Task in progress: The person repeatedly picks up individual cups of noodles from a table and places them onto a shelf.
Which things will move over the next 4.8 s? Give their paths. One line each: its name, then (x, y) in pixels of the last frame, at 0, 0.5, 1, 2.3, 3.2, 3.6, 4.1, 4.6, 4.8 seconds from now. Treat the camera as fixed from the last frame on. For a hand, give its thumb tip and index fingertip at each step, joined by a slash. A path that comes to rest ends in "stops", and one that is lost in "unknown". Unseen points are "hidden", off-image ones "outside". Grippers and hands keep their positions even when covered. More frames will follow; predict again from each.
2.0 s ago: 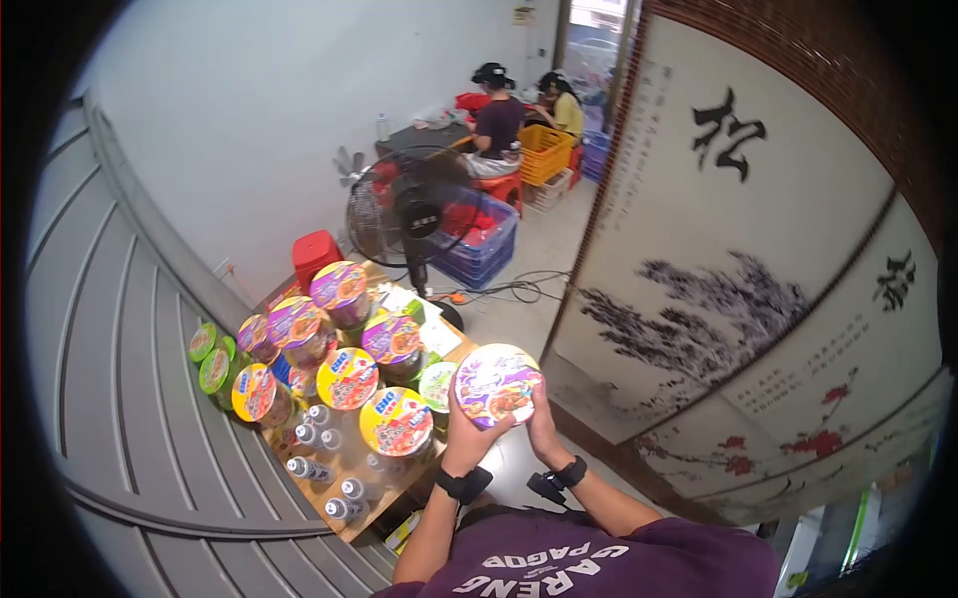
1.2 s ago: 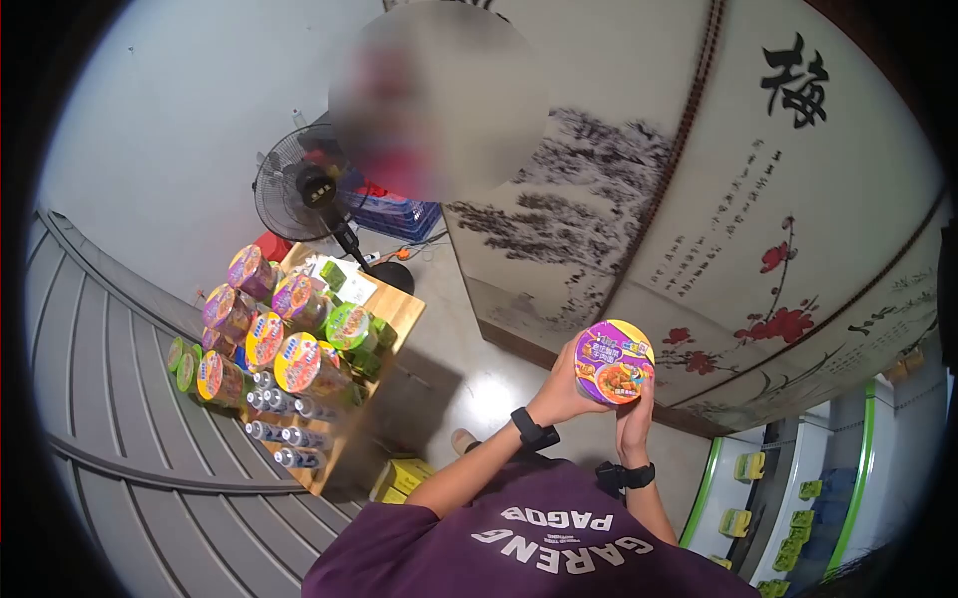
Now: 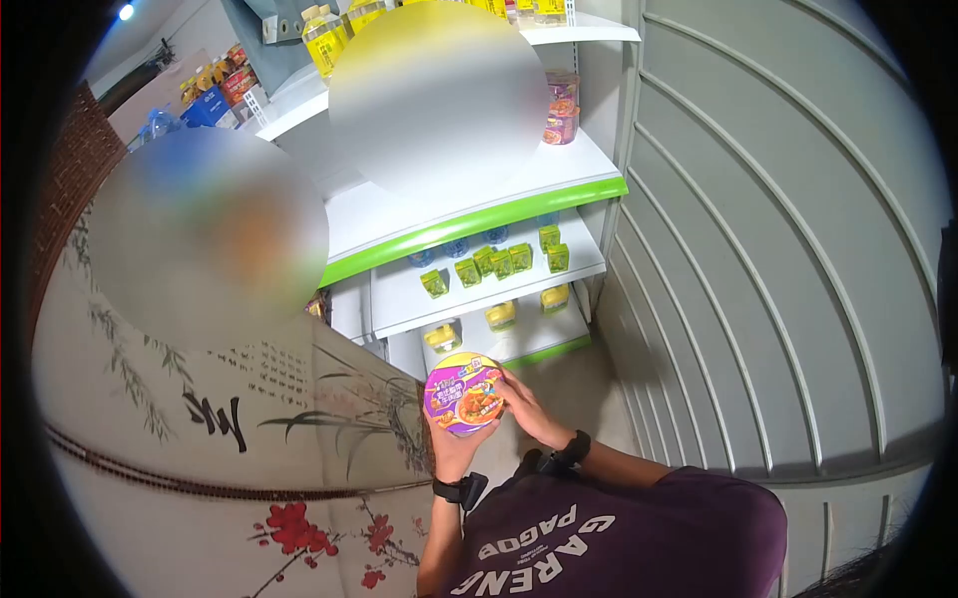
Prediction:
purple noodle cup: (464, 393) (499, 290) (565, 179) (521, 136) (507, 114) (507, 114) hidden hidden hidden
left hand: (496, 420)/(448, 388) (526, 332)/(500, 291) (581, 228)/(558, 189) (528, 150)/(514, 139) (480, 178)/(465, 169) (449, 306)/(448, 305) (488, 464)/(485, 460) outside outside
right hand: (497, 380)/(486, 364) (531, 305)/(539, 288) (584, 205)/(589, 190) (525, 152)/(540, 140) (499, 169)/(496, 157) (457, 245)/(439, 251) (457, 441)/(451, 456) outside outside

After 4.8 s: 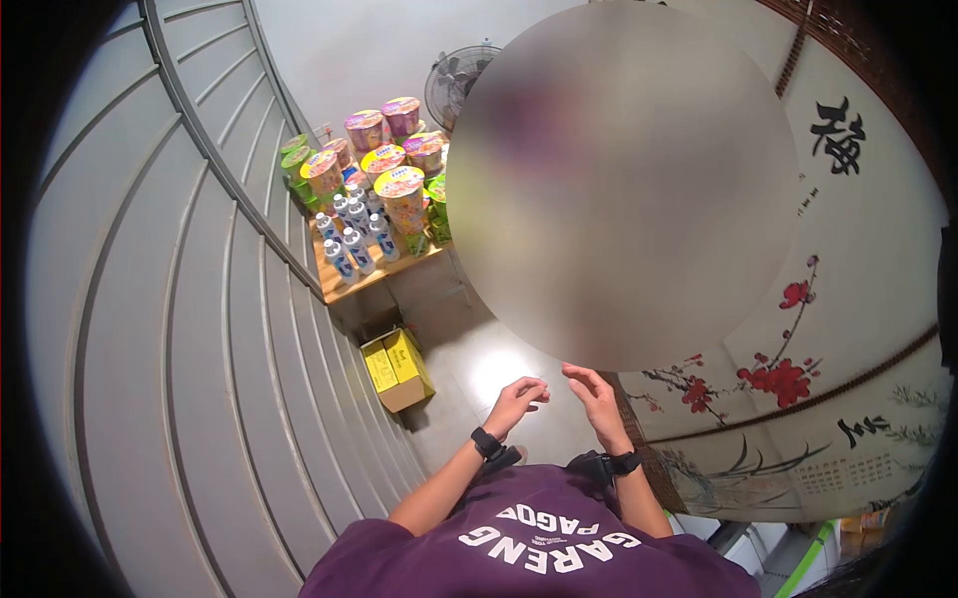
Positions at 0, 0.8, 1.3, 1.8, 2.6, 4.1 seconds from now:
purple noodle cup: (425, 151) (425, 151) (425, 151) (423, 148) (506, 158) (705, 531)
left hand: (540, 387)/(545, 387) (477, 236)/(481, 236) (433, 155)/(425, 165) (421, 147)/(412, 154) (498, 173)/(488, 151) (683, 527)/(724, 520)
right hand: (572, 383)/(564, 371) (487, 217)/(482, 211) (463, 159)/(457, 158) (441, 134)/(441, 137) (529, 155)/(529, 154) (695, 554)/(696, 556)

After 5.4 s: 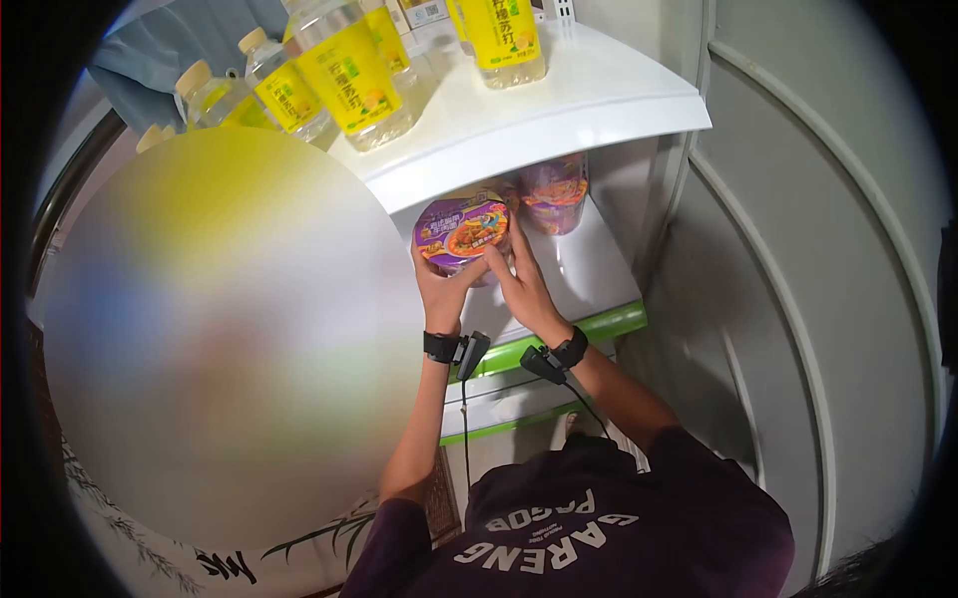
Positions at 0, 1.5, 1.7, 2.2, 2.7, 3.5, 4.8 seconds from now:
purple noodle cup: (463, 233) (493, 219) (473, 216) (473, 216) (473, 216) hidden hidden
left hand: (487, 256)/(443, 224) (484, 212)/(461, 193) (464, 243)/(438, 223) (476, 370)/(478, 356) (436, 493)/(431, 485) outside unknown
right hand: (492, 249)/(508, 210) (495, 239)/(511, 198) (496, 259)/(507, 226) (457, 343)/(448, 343) (412, 481)/(407, 491) outside unknown

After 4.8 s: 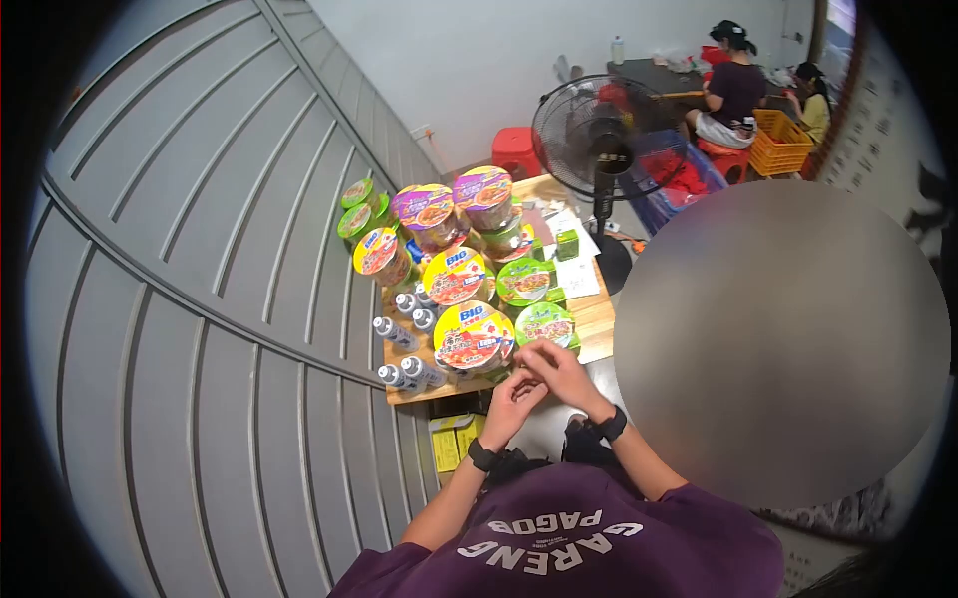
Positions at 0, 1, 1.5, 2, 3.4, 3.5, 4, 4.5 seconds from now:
purple noodle cup: (485, 194) (483, 194) (488, 198) (502, 210) (647, 572) outside outside outside
left hand: (543, 388)/(545, 377) (475, 204)/(467, 203) (472, 204)/(467, 198) (523, 240)/(478, 211) outside/(671, 563) outside outside outside
right hand: (527, 357)/(521, 356) (511, 179)/(512, 179) (515, 187)/(517, 190) (536, 198)/(529, 196) outside/(649, 583) outside outside outside

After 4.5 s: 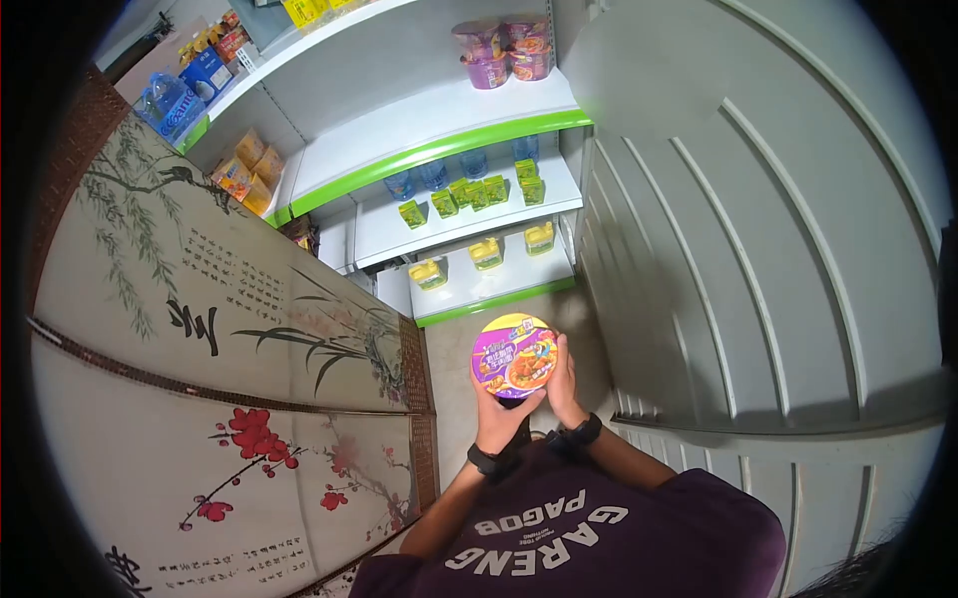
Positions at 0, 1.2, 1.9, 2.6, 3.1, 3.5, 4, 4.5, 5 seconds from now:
purple noodle cup: (515, 356) (555, 114) (546, 89) (547, 87) (552, 84) (552, 84) hidden hidden hidden
left hand: (543, 391)/(495, 355) (566, 121)/(532, 93) (564, 92)/(529, 72) (562, 97)/(516, 76) (578, 159)/(582, 140) (616, 230)/(630, 231) (665, 440)/(678, 447) outside outside
right hand: (564, 337)/(539, 330) (586, 100)/(578, 99) (574, 72)/(563, 72) (582, 74)/(574, 74) (616, 126)/(613, 125) (653, 226)/(650, 216) (679, 461)/(693, 446) outside outside

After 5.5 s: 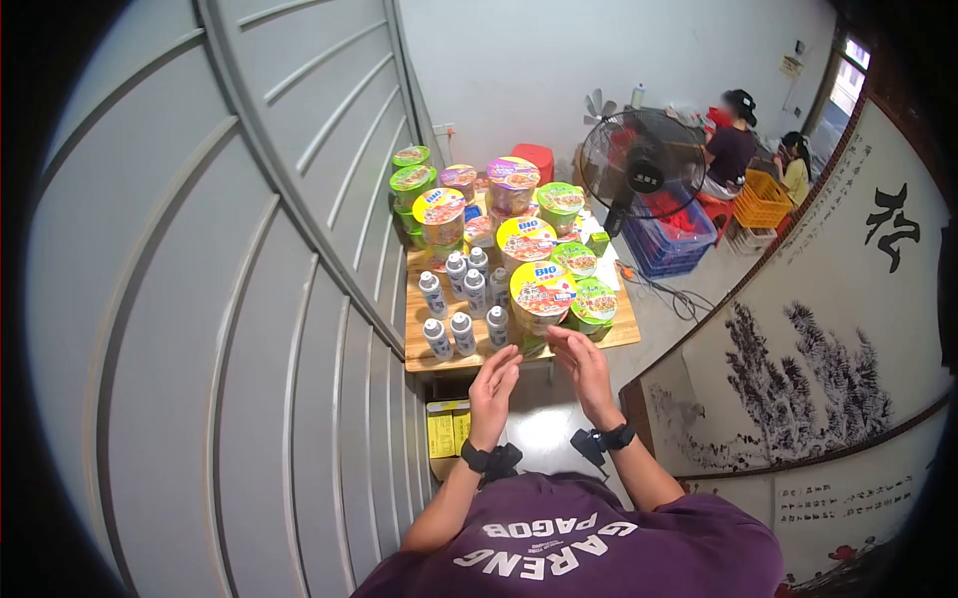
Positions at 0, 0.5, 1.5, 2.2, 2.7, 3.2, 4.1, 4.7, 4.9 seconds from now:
purple noodle cup: (512, 182) (512, 182) (507, 182) (557, 198) (666, 300) (762, 487) outside hidden hidden
left hand: (514, 369)/(511, 347) (508, 223)/(505, 211) (493, 183)/(489, 184) (571, 229)/(536, 188) (651, 342)/(647, 282) (734, 508)/(765, 460) outside unknown
right hand: (572, 338)/(553, 331) (590, 217)/(574, 212) (528, 172)/(520, 178) (592, 197)/(584, 192) (671, 313)/(695, 302) (737, 495)/(780, 499) unknown

